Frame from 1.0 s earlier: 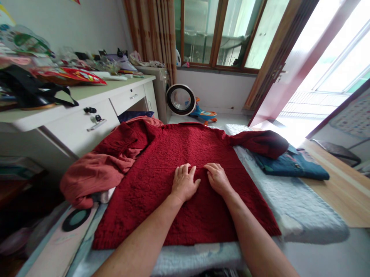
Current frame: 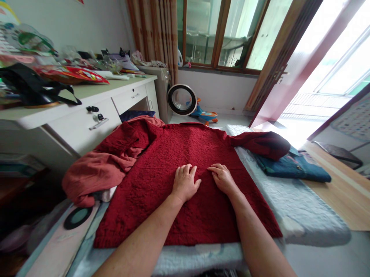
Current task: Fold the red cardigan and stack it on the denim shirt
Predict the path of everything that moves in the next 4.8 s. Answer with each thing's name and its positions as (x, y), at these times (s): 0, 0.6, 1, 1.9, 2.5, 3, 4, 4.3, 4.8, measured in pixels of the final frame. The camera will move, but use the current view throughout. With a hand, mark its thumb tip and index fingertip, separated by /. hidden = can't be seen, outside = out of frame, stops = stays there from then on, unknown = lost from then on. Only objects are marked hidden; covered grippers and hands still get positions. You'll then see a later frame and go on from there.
left hand: (200, 180)/(196, 167) (200, 180)/(196, 167) (200, 180)/(197, 167) (199, 179)/(196, 167) (200, 179)/(196, 167) (199, 180)/(196, 167) (189, 175)/(185, 164) (198, 181)/(195, 168) (192, 177)/(186, 167)
right hand: (213, 172)/(207, 169) (218, 170)/(212, 169) (219, 169)/(213, 167) (213, 173)/(207, 168) (217, 170)/(211, 167) (209, 172)/(204, 170) (209, 172)/(204, 166) (200, 177)/(195, 168) (208, 174)/(206, 167)

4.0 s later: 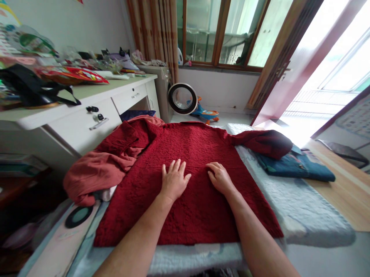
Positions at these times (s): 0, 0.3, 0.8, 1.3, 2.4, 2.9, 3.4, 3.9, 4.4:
left hand: (189, 174)/(185, 163) (198, 180)/(195, 167) (192, 177)/(186, 166) (187, 176)/(180, 165) (187, 176)/(188, 167) (184, 175)/(183, 167) (179, 172)/(169, 164) (195, 178)/(196, 168) (195, 179)/(196, 170)
right hand: (209, 171)/(204, 166) (200, 176)/(195, 167) (208, 173)/(206, 166) (213, 172)/(213, 164) (205, 173)/(201, 169) (206, 172)/(203, 168) (208, 170)/(205, 167) (202, 174)/(196, 168) (206, 172)/(202, 168)

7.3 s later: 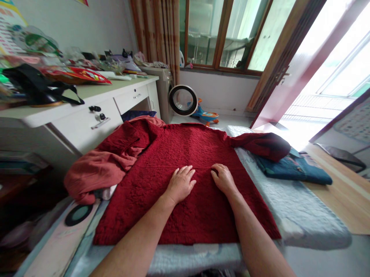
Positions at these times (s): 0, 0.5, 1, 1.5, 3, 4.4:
right hand: (212, 171)/(210, 168) (202, 176)/(198, 171) (211, 172)/(207, 171) (216, 170)/(212, 171) (201, 176)/(198, 169) (205, 174)/(202, 168)

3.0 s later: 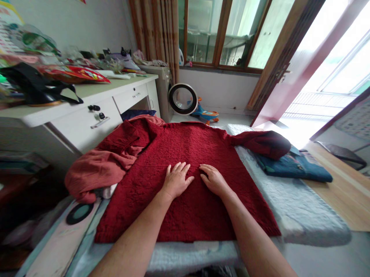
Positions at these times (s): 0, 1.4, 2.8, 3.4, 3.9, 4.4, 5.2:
right hand: (202, 175)/(198, 168) (205, 173)/(202, 166) (209, 171)/(207, 164) (212, 170)/(211, 164) (214, 169)/(215, 164) (211, 169)/(210, 162) (202, 174)/(198, 168)

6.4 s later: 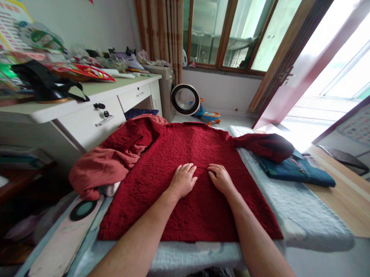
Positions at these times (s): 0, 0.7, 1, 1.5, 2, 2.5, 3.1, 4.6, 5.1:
left hand: (196, 177)/(197, 168) (196, 177)/(197, 167) (196, 177)/(197, 167) (196, 177)/(196, 167) (196, 177)/(197, 167) (196, 177)/(196, 166) (196, 177)/(196, 167) (190, 172)/(183, 163) (198, 178)/(198, 166)
right hand: (210, 171)/(206, 169) (214, 169)/(210, 169) (208, 172)/(204, 170) (206, 174)/(202, 170) (208, 172)/(205, 169) (211, 170)/(207, 168) (206, 172)/(202, 169) (215, 169)/(211, 170) (200, 176)/(196, 166)

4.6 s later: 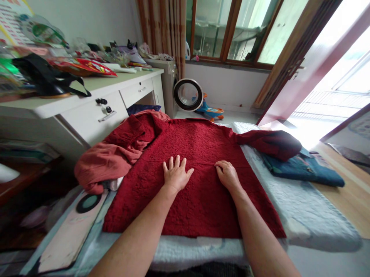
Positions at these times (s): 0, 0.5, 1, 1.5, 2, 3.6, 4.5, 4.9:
left hand: (192, 169)/(185, 159) (200, 175)/(200, 163) (200, 176)/(199, 163) (200, 176)/(198, 162) (200, 176)/(198, 162) (199, 176)/(198, 163) (212, 169)/(216, 163) (206, 164)/(211, 159)
right hand: (217, 166)/(213, 167) (202, 173)/(198, 163) (213, 170)/(218, 161) (227, 172)/(233, 163) (240, 189)/(245, 179) unknown

